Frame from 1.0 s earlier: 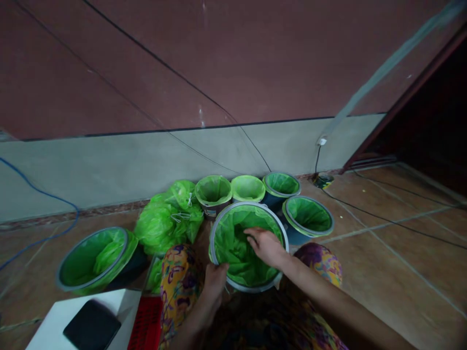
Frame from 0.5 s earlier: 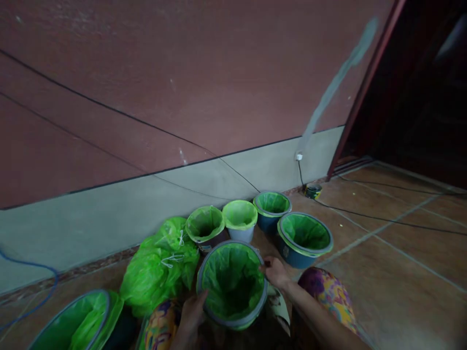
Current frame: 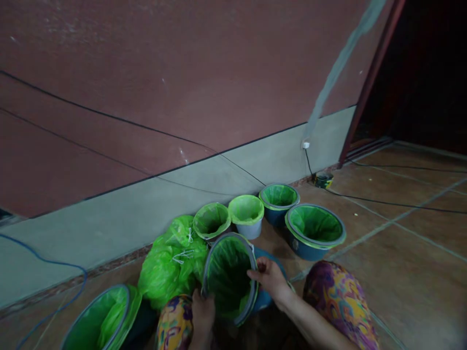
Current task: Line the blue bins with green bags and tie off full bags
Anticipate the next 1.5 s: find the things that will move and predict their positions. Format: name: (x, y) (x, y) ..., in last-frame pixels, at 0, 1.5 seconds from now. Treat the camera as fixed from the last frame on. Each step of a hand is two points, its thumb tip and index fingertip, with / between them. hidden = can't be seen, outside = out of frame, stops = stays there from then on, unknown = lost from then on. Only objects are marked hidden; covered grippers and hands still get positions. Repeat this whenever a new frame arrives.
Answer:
blue bin with grey rim and green liner: (239, 280) (244, 294)
left hand: (213, 289)/(205, 282) (223, 320)/(215, 292)
right hand: (249, 271)/(256, 271) (267, 264)/(275, 268)

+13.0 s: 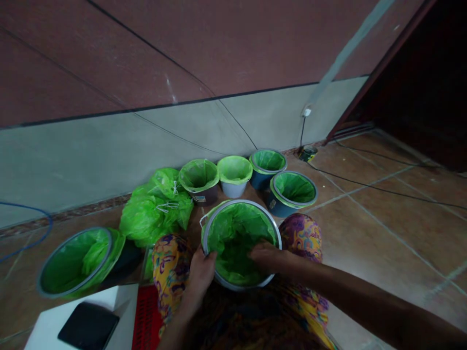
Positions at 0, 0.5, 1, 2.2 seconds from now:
blue bin with grey rim and green liner: (242, 244) (234, 234) (229, 226) (221, 234)
left hand: (214, 253)/(215, 247) (210, 235)/(209, 234) unknown
right hand: (257, 262)/(252, 260) (256, 215)/(255, 215) (236, 216)/(240, 214) (231, 220)/(233, 221)

